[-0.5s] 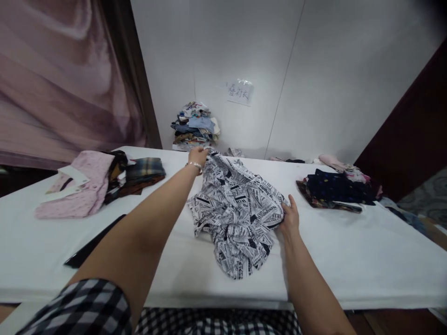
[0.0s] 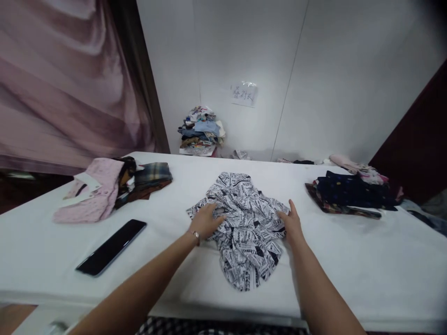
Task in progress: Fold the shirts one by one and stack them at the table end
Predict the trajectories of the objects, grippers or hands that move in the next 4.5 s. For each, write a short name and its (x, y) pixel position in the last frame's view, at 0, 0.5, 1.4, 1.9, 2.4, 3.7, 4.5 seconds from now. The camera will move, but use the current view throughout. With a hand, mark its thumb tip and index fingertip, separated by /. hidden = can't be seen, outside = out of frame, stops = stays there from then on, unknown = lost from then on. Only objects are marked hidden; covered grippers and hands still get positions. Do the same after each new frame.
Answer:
black and white newspaper-print shirt: (243, 226) (240, 225) (231, 234) (231, 229) (239, 232) (249, 221) (251, 226)
left hand: (225, 216)/(219, 205) (195, 227)/(194, 234) (193, 258)/(194, 263) (211, 263)/(209, 260) (199, 257)/(200, 262) (184, 218)/(183, 222) (206, 209)/(202, 212)
right hand: (277, 211)/(290, 200) (292, 214)/(301, 206) (214, 213)/(207, 206) (243, 159)/(241, 159) (273, 193)/(276, 191) (318, 215)/(323, 205) (250, 251)/(247, 252)

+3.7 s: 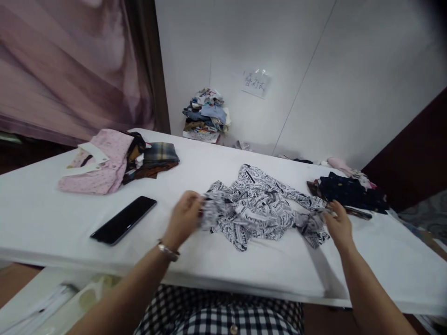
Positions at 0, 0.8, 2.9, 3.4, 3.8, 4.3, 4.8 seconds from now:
black and white newspaper-print shirt: (260, 208) (259, 213) (264, 174) (254, 171) (256, 177) (242, 192) (242, 196)
left hand: (202, 198)/(201, 202) (216, 193)/(212, 196) (186, 129)/(181, 132) unknown
right hand: (321, 210)/(326, 201) (259, 234)/(255, 235) (357, 160)/(354, 157) (433, 153)/(411, 139) (324, 119)/(320, 117) (270, 235)/(261, 218) (310, 212)/(303, 208)

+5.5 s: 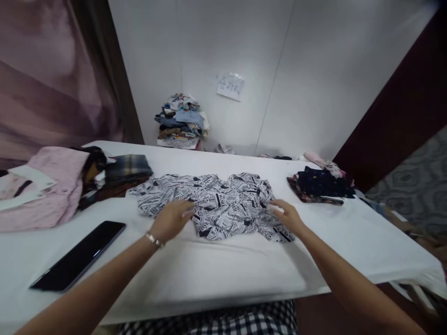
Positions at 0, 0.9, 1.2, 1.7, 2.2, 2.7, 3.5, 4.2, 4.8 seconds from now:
black and white newspaper-print shirt: (217, 205) (217, 209) (220, 205) (223, 214) (222, 217) (227, 213) (231, 215) (230, 215) (226, 214)
left hand: (191, 212)/(193, 204) (226, 237)/(224, 243) (229, 213)/(227, 215) (261, 182)/(256, 180) (244, 202)/(240, 192) (236, 189)/(236, 190) (240, 193)/(240, 198) (241, 180)/(238, 181) (228, 192)/(226, 194)
right hand: (273, 210)/(270, 202) (279, 211)/(278, 213) (266, 203)/(271, 210) (245, 226)/(236, 227) (256, 211)/(251, 202) (265, 209)/(261, 196) (268, 202)/(264, 195) (272, 197)/(268, 197) (275, 204)/(271, 201)

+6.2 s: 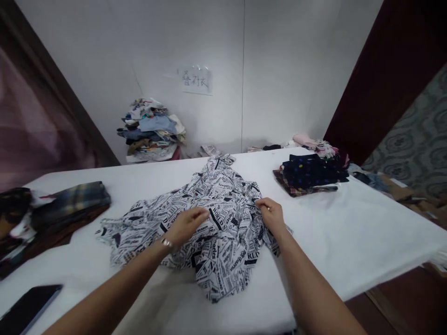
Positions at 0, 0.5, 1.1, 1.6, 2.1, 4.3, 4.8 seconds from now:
black and white newspaper-print shirt: (212, 219) (202, 224) (197, 231) (168, 253) (148, 278) (201, 244) (198, 251)
left hand: (210, 214)/(210, 218) (153, 281)/(158, 266) (117, 265)/(124, 262) (49, 314)/(51, 315) outside outside/(103, 303) outside/(94, 326)
right hand: (263, 207)/(256, 205) (258, 237)/(246, 228) (313, 248)/(305, 234) (332, 283)/(330, 277) (314, 292)/(320, 304) unknown

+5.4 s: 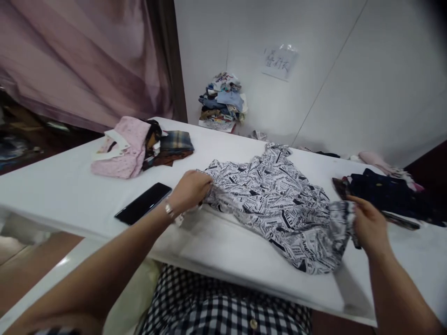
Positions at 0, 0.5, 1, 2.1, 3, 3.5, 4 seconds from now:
black and white newspaper-print shirt: (271, 200) (269, 197) (267, 201) (256, 199) (259, 200) (258, 201) (247, 199)
left hand: (212, 186)/(213, 187) (218, 191)/(213, 186) (168, 208)/(174, 209) (202, 162)/(199, 159) (219, 175)/(217, 181) (226, 181)/(222, 176) (212, 137)/(209, 130)
right hand: (347, 206)/(345, 199) (290, 240)/(288, 225) (318, 257)/(313, 247) (261, 241)/(255, 225) (262, 238)/(256, 226) (253, 214)/(245, 212) (264, 231)/(257, 224)

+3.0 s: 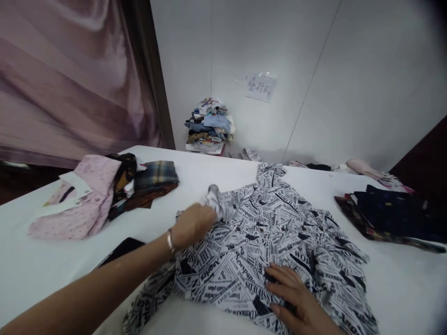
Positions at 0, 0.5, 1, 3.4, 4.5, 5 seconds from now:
black and white newspaper-print shirt: (265, 247) (264, 248) (250, 246) (255, 260) (259, 253) (254, 237)
left hand: (212, 217)/(209, 224) (221, 220)/(216, 212) (200, 167)/(197, 159) outside/(170, 312) (164, 333)/(179, 318) (154, 282)/(162, 272)
right hand: (278, 309)/(267, 289) (261, 276)/(250, 271) (280, 300)/(268, 287) outside outside unknown

